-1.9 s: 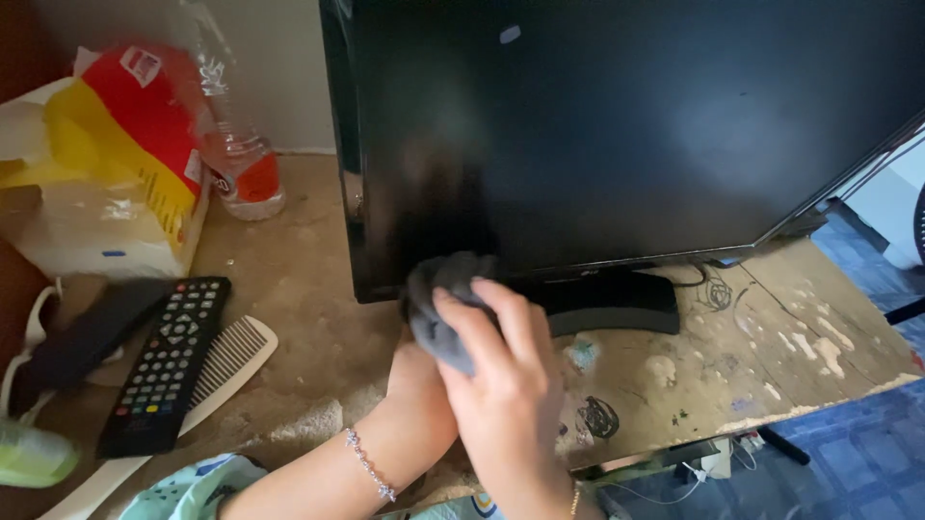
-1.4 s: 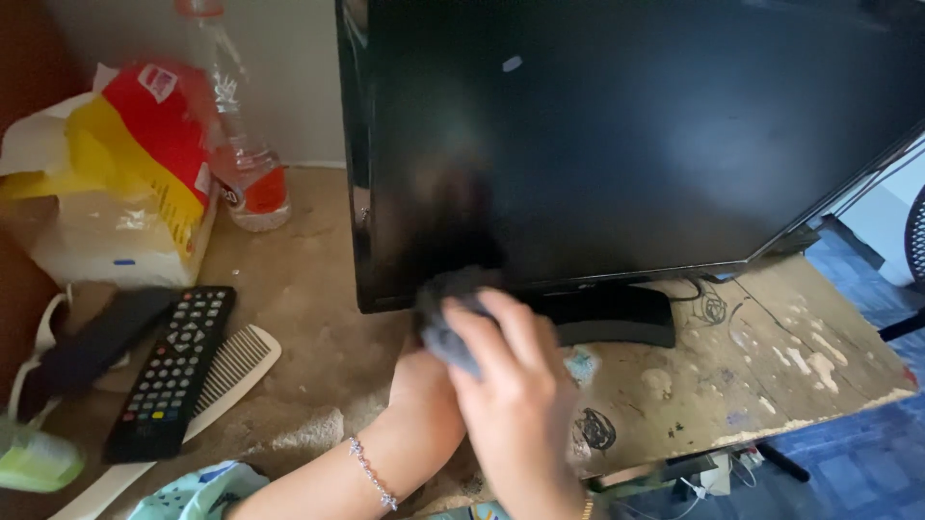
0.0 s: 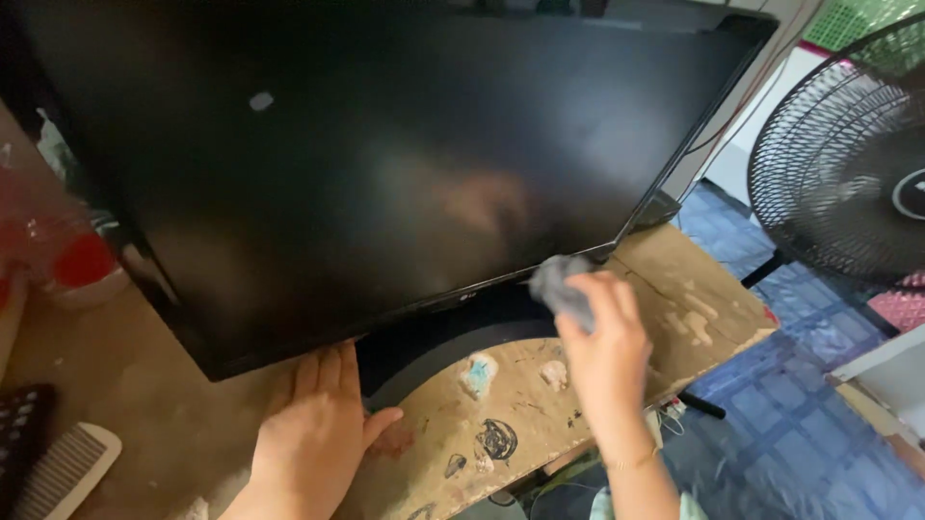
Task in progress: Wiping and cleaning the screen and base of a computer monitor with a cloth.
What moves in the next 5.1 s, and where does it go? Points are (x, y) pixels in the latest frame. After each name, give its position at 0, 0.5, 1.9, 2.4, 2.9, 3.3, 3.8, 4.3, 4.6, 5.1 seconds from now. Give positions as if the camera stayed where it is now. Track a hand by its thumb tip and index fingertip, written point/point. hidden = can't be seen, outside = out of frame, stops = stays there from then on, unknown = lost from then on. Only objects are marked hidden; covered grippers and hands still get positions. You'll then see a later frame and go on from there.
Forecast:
dark gray cloth: (564, 287) (510, 305) (373, 367) (377, 373) (410, 353) (399, 361) (460, 326) (515, 304) (530, 298) (511, 310)
left hand: (397, 410)/(343, 330) (398, 407)/(343, 327) (372, 424)/(338, 347) (377, 421)/(330, 352) (385, 418)/(329, 347) (381, 418)/(328, 351) (385, 414)/(331, 342) (388, 406)/(340, 327) stops
right hand: (564, 317)/(575, 283) (518, 341)/(510, 303) (400, 400)/(373, 361) (406, 402)/(376, 362) (423, 392)/(398, 343) (413, 393)/(388, 348) (479, 359)/(460, 319) (531, 333)/(520, 296) (534, 330)/(527, 294) (524, 338)/(516, 301)

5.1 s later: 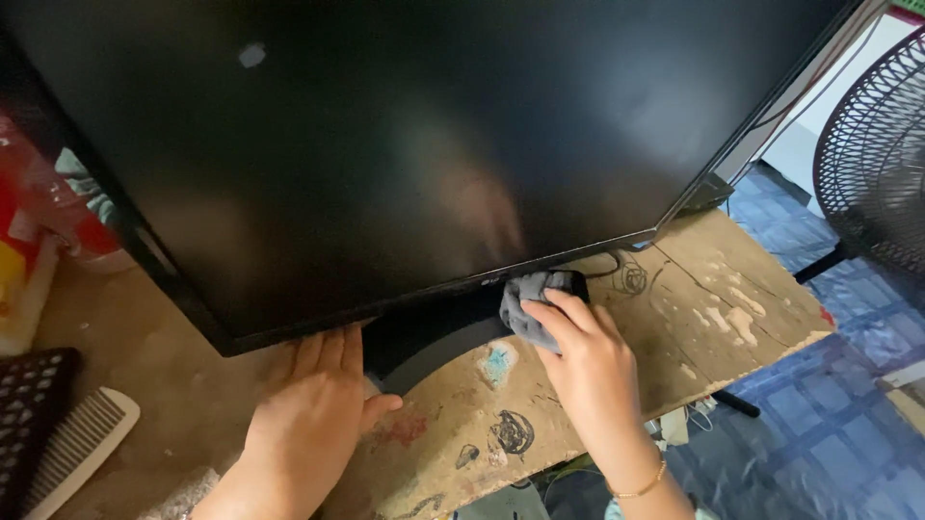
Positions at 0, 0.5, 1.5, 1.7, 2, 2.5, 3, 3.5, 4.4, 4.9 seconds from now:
dark gray cloth: (533, 306) (550, 306) (473, 322) (402, 359) (405, 357) (395, 362) (421, 352) (422, 346) (409, 349) (407, 356)
left hand: (399, 400)/(353, 317) (400, 401)/(353, 316) (397, 404)/(349, 319) (394, 410)/(350, 326) (388, 410)/(349, 327) (390, 411)/(349, 329) (390, 414)/(351, 329) (397, 416)/(351, 331) (397, 412)/(341, 336) (395, 415)/(342, 339)
right hand: (547, 338)/(539, 298) (559, 348)/(550, 308) (470, 362)/(453, 322) (434, 390)/(408, 351) (429, 391)/(406, 351) (421, 395)/(397, 356) (435, 390)/(411, 347) (432, 388)/(413, 345) (427, 383)/(405, 338) (428, 392)/(406, 348)

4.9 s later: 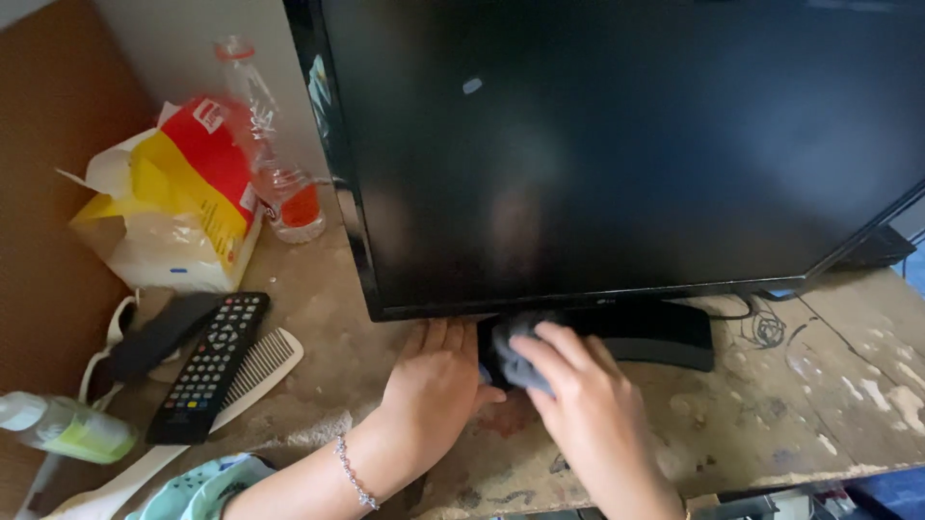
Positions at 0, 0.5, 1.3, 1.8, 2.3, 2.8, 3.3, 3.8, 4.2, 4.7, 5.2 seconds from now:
dark gray cloth: (523, 348) (511, 351) (528, 364) (548, 352) (559, 347) (534, 347) (526, 342) (538, 352) (682, 319) (671, 325) (655, 327)
left hand: (498, 400)/(463, 321) (497, 394)/(463, 323) (493, 389)/(469, 329) (499, 386)/(471, 327) (502, 389)/(467, 324) (496, 386)/(470, 325) (496, 388)/(474, 323) (508, 391)/(481, 310) stops
right hand: (537, 385)/(524, 340) (528, 391)/(511, 343) (545, 402)/(533, 360) (558, 395)/(543, 349) (560, 396)/(544, 349) (544, 397)/(524, 351) (543, 391)/(522, 346) (569, 393)/(542, 348) (677, 356)/(675, 314) (670, 355)/(669, 314) (667, 359)/(664, 319)

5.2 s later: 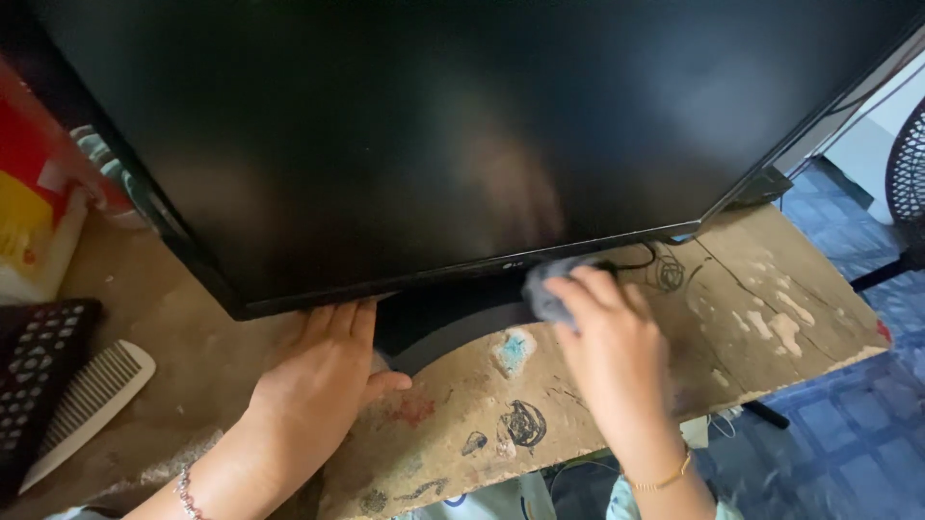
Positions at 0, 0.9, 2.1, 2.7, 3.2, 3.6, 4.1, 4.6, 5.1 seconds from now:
dark gray cloth: (555, 290) (522, 294) (473, 309) (450, 314) (355, 380) (194, 346) (192, 312) (174, 303) (171, 291)
left hand: (408, 382)/(370, 285) (408, 384)/(369, 291) (405, 382)/(362, 293) (403, 379)/(356, 300) (125, 258)/(208, 304) outside/(114, 83) outside/(172, 125) outside/(172, 130) outside/(180, 137)
right hand: (568, 322)/(563, 282) (524, 324)/(524, 279) (472, 344)/(466, 300) (461, 346)/(455, 294) (371, 408)/(363, 348) (189, 374)/(203, 319) (180, 337)/(204, 288) (164, 323)/(189, 271) (167, 323)/(187, 263)

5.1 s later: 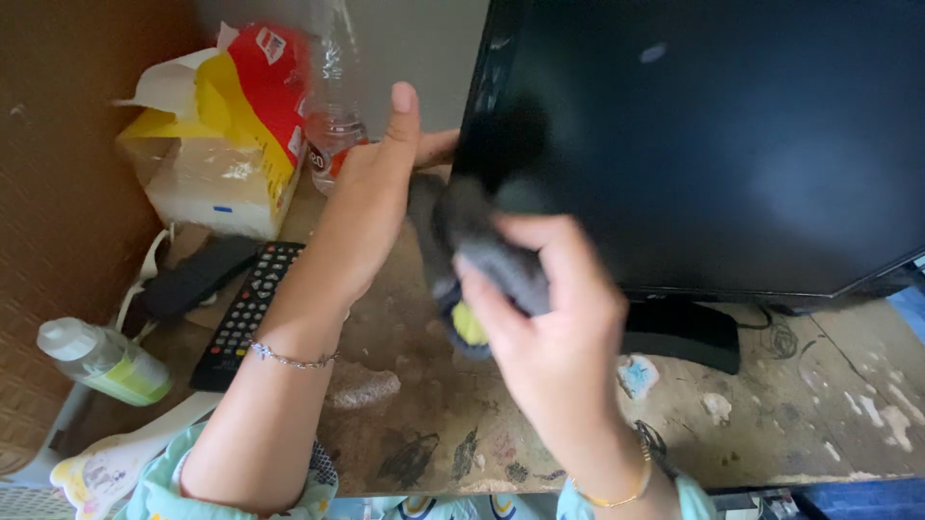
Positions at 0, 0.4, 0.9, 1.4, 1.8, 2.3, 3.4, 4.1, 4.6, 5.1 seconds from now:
dark gray cloth: (471, 257) (442, 303) (467, 250) (451, 288) (609, 326) (657, 334) (596, 338) (698, 330) (677, 326) (602, 336)
left hand: (393, 104)/(462, 141) (391, 92)/(468, 135) (353, 83)/(483, 140) (336, 77)/(481, 135) (353, 89)/(478, 142) (404, 167)/(376, 96) (554, 372)/(545, 351) (555, 371)/(547, 348) (556, 364)/(562, 338) (550, 356)/(548, 341)
right hand: (460, 280)/(490, 239) (448, 317)/(464, 274) (462, 255)/(492, 211) (463, 305)/(482, 262) (607, 339)/(636, 308) (665, 367)/(679, 327) (612, 375)/(604, 334) (684, 361)/(687, 325) (682, 361)/(681, 327) (610, 370)/(603, 333)

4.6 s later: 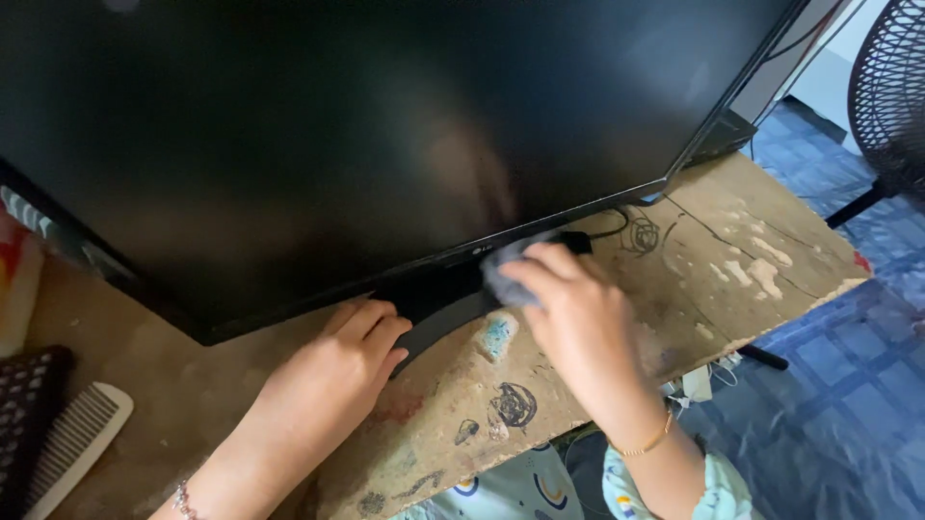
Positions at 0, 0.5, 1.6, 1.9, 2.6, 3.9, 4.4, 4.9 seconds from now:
dark gray cloth: (515, 269) (436, 312) (461, 298) (419, 327) (435, 305) (539, 260) (539, 251) (539, 247)
left hand: (401, 360)/(401, 329) (395, 353)/(387, 338) (394, 358)/(379, 343) (391, 359)/(376, 345) (399, 376)/(364, 290) (410, 369)/(401, 297) stops
right hand: (532, 302)/(516, 269) (458, 343)/(433, 310) (463, 333)/(444, 292) (442, 358)/(419, 316) (442, 341)/(419, 306) (558, 286)/(544, 250) (545, 273)/(533, 239) (539, 268)/(533, 234)

